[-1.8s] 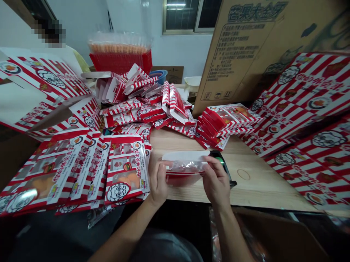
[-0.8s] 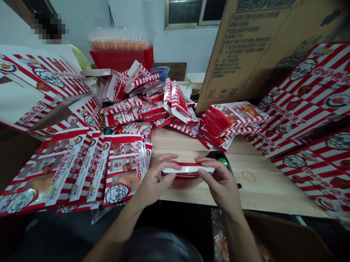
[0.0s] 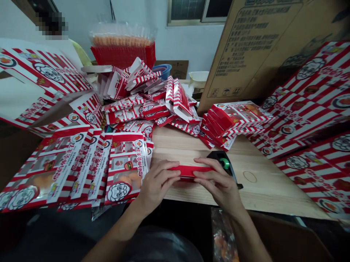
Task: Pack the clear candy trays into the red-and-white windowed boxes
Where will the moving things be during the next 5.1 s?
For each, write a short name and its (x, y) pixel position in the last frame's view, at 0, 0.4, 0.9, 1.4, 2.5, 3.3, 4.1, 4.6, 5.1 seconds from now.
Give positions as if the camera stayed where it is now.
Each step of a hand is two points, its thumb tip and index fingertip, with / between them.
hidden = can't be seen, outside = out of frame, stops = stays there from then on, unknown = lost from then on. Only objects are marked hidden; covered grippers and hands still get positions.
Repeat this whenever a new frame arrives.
red-and-white windowed candy box: (187, 175) (191, 178) (190, 175) (192, 174) (197, 190) (183, 156) stops
red-and-white windowed candy box: (126, 167) (126, 167) (126, 167) (126, 167) (126, 167) (130, 166) (168, 141) (193, 176) (208, 199)
left hand: (176, 176)/(181, 173) (178, 176)/(182, 174) (183, 177)/(186, 174) (183, 177)/(186, 174) (195, 207)/(205, 202) (132, 167)/(120, 151) (129, 149)/(136, 127) (152, 182)/(156, 149) (182, 197)/(175, 165)
right hand: (195, 178)/(192, 175) (233, 176)/(233, 180) (239, 191)/(238, 191) (238, 196)/(236, 195) (223, 185)/(206, 173) (165, 175)/(164, 169) (182, 197)/(194, 169) (214, 186)/(242, 166) (226, 194)/(242, 176)

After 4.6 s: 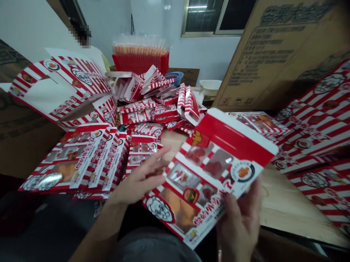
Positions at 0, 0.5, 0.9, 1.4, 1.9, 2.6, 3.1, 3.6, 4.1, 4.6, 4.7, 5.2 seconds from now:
red-and-white windowed candy box: (207, 177) (216, 201) (203, 200) (200, 183) (194, 181) (196, 181) (198, 181) (200, 185) (195, 185) (198, 188) (198, 188) (203, 189)
left hand: (167, 178)/(171, 149) (193, 197)/(189, 166) (196, 202)/(191, 177) (219, 241)/(201, 179) (173, 175)/(166, 160) (182, 174)/(193, 179) (182, 184)/(190, 186) (179, 187)/(188, 185) (181, 194)/(185, 190) (182, 189)/(187, 188) (182, 188)/(188, 188) (186, 190)/(190, 189)
right hand: (226, 190)/(255, 174) (237, 201)/(255, 184) (233, 190)/(235, 195) (227, 200)/(223, 197) (221, 181)/(226, 171) (218, 185)/(217, 191) (208, 186)/(209, 172) (207, 202)/(207, 191) (207, 202)/(202, 196) (246, 188)/(245, 192) (243, 188)/(242, 192) (244, 199)/(243, 201)

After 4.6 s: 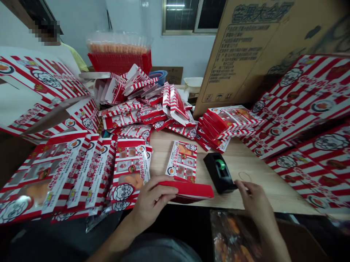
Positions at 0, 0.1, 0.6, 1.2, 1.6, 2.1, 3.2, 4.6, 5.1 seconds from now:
red-and-white windowed candy box: (182, 162) (182, 162) (182, 162) (182, 162) (182, 162) (182, 162) (182, 162) (246, 131) (241, 122)
red-and-white windowed candy box: (185, 192) (185, 192) (188, 192) (187, 193) (187, 190) (193, 192) (207, 213) (257, 111) hidden
left hand: (171, 193)/(176, 192) (171, 192)/(177, 191) (175, 194)/(179, 192) (175, 196)/(179, 193) (175, 194)/(179, 191) (182, 198)/(182, 198) (191, 239)/(198, 233) (177, 195)/(182, 183) (170, 205)/(179, 204)
right hand: (231, 180)/(231, 183) (229, 180)/(228, 184) (231, 189)/(231, 192) (232, 192)/(232, 196) (229, 192)/(231, 198) (197, 202)/(194, 219) (245, 201)/(208, 198) (260, 129)/(262, 126) unknown

